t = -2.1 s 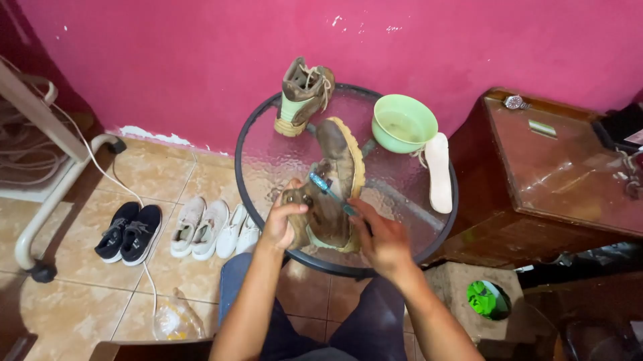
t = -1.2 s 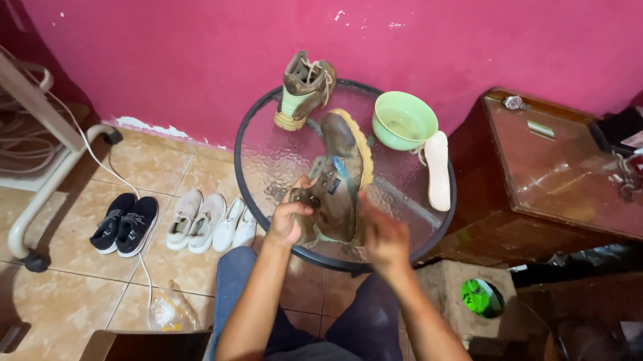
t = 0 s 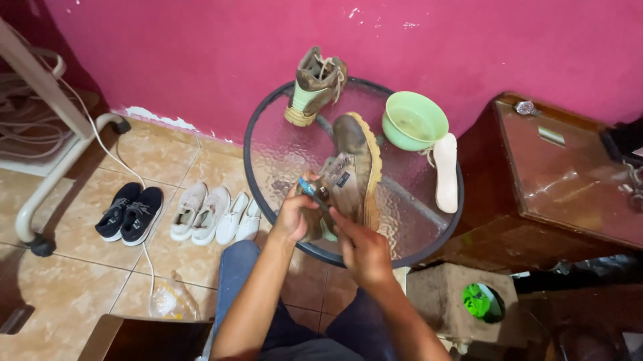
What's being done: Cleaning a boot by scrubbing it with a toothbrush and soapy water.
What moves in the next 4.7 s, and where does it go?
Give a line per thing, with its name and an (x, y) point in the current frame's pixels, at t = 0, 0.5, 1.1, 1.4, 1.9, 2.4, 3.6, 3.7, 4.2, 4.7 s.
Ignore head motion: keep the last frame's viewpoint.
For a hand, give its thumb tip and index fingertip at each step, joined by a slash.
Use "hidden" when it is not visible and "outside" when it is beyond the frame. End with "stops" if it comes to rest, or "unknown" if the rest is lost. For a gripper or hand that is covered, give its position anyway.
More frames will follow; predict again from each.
blue toothbrush: (320, 201) (344, 199) (357, 188) (354, 176) (343, 192) (342, 187) (356, 179) (357, 178) (358, 165) (340, 185)
left hand: (317, 208)/(314, 177) (318, 194)/(312, 169) (322, 198)/(319, 176) (324, 204)/(324, 179) (326, 211)/(327, 184) (324, 212)/(326, 194) (325, 211)/(328, 200) (326, 212)/(328, 199) (327, 211)/(329, 201) (327, 209)/(326, 206)
right hand: (338, 232)/(330, 215) (360, 219)/(354, 204) (374, 215)/(372, 214) (376, 205)/(371, 204) (362, 217)/(356, 210) (359, 214)/(354, 200) (372, 204)/(367, 194) (372, 201)/(368, 194) (365, 179)/(365, 172) (356, 210)/(351, 197)

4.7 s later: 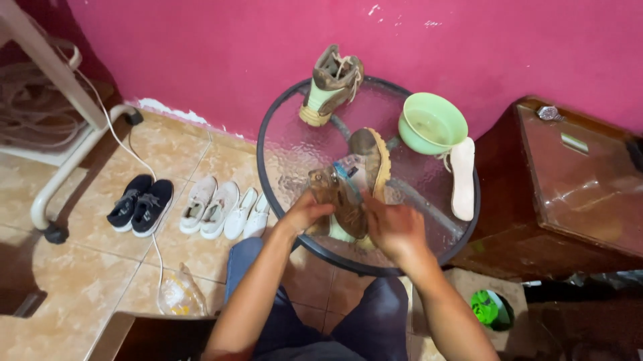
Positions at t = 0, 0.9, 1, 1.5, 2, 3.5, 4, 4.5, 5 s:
blue toothbrush: (354, 188) (341, 191) (353, 180) (353, 179) (335, 184) (351, 171) (349, 179) (342, 185) (343, 190)
left hand: (339, 212)/(339, 208) (339, 212)/(337, 208) (340, 211)/(338, 209) (345, 215)/(337, 215) (337, 216)/(327, 162) (346, 206)/(342, 171) (346, 205)/(342, 166) (345, 203)/(336, 162) (347, 206)/(343, 181)
right hand: (369, 214)/(364, 200) (359, 215)/(357, 209) (368, 207)/(365, 196) (366, 205)/(363, 193) (350, 209)/(345, 194) (367, 198)/(364, 185) (365, 204)/(365, 199) (360, 211)/(355, 203) (363, 216)/(357, 210)

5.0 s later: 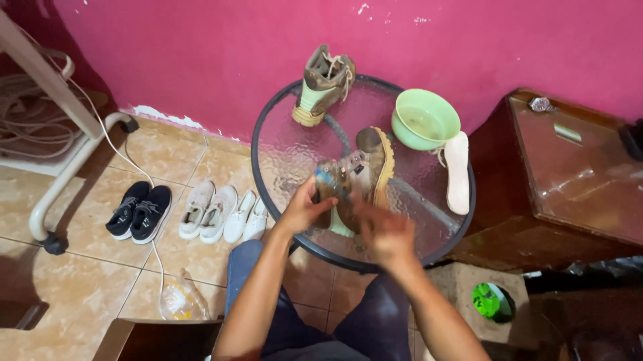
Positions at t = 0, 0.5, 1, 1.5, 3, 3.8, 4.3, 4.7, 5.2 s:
blue toothbrush: (339, 190) (334, 189) (327, 194) (332, 200) (356, 191) (360, 184) (363, 190) (372, 183) (351, 192)
left hand: (343, 205)/(338, 180) (340, 208)/(337, 177) (342, 204)/(344, 178) (338, 207)/(334, 182) outside unknown
right hand: (359, 214)/(353, 209) (355, 217)/(349, 207) (351, 218)/(345, 212) (354, 220)/(350, 216) (373, 212)/(370, 200) (374, 205)/(371, 194) (379, 211)/(374, 197) (384, 209)/(382, 198) (368, 215)/(366, 200)

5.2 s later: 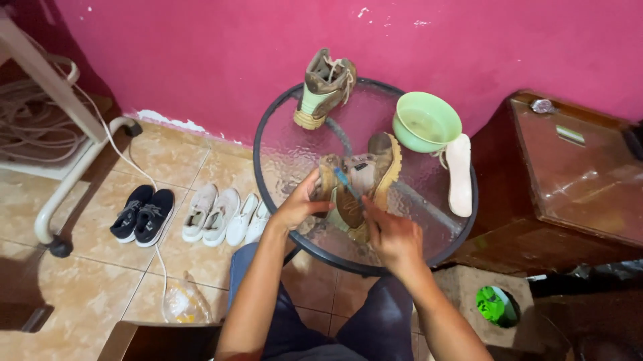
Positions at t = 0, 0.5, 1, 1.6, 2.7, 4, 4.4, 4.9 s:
blue toothbrush: (352, 191) (354, 182) (357, 176) (347, 168) (333, 186) (338, 202) (331, 207) (365, 188)
right hand: (369, 213)/(366, 198) (360, 208)/(362, 199) (358, 200)/(361, 192) (352, 198)/(355, 190) (343, 213)/(343, 198) (350, 230)/(349, 215) (345, 233)/(344, 217) (376, 215)/(378, 203)

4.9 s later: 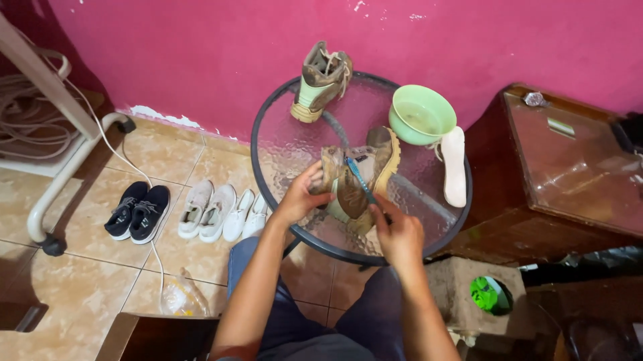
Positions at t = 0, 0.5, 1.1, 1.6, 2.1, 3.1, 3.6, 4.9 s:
brown unlaced hiking boot: (362, 180) (357, 167) (384, 172) (383, 179) (374, 181) (372, 174) (370, 174) (376, 166)
blue toothbrush: (363, 183) (385, 186) (408, 174) (402, 186) (387, 178) (389, 176) (364, 193) (373, 193)
left hand: (336, 200)/(327, 157) (340, 175)/(301, 152) (368, 195)/(348, 144) (369, 159)/(356, 136) (366, 155)/(354, 158) (361, 151)/(350, 157) (360, 149)/(350, 157) (352, 143)/(344, 149)
right hand: (373, 209)/(375, 198) (398, 213)/(397, 202) (422, 197)/(415, 208) (418, 198)/(419, 201) (405, 183)/(408, 186) (408, 181)/(409, 184) (390, 193)/(390, 192) (392, 200)/(396, 205)

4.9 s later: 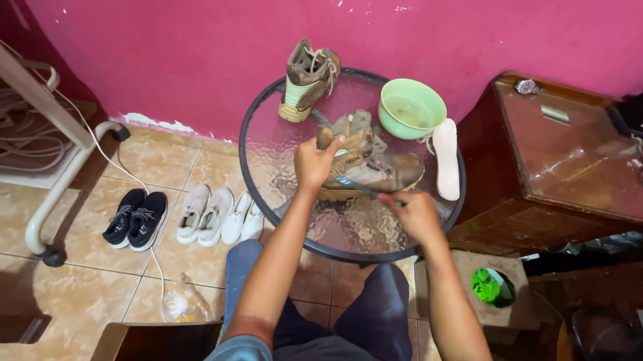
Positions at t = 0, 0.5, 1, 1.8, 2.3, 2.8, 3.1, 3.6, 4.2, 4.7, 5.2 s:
brown unlaced hiking boot: (366, 163) (361, 156) (362, 155) (361, 158) (364, 160) (361, 155) (357, 153) stops
blue toothbrush: (365, 191) (363, 187) (346, 189) (366, 186) (346, 186) (364, 185) (359, 184) (376, 193) (358, 178) (373, 170) (369, 169)
left hand: (340, 141)/(333, 148) (338, 145)/(333, 147) (332, 147)/(331, 151) (339, 154)/(334, 154) (339, 154)/(334, 152) (339, 151)/(333, 152) (340, 153)/(333, 155) (327, 147)/(324, 156) stops
right hand: (385, 197)/(389, 202) (376, 198)/(377, 211) (364, 199)/(367, 209) (379, 193)/(384, 200) (368, 193)/(373, 199) (382, 189)/(387, 194) (378, 194)/(382, 201) (389, 203)/(391, 210) (381, 184)/(388, 189) (393, 172)/(402, 175) (386, 172)/(397, 176)

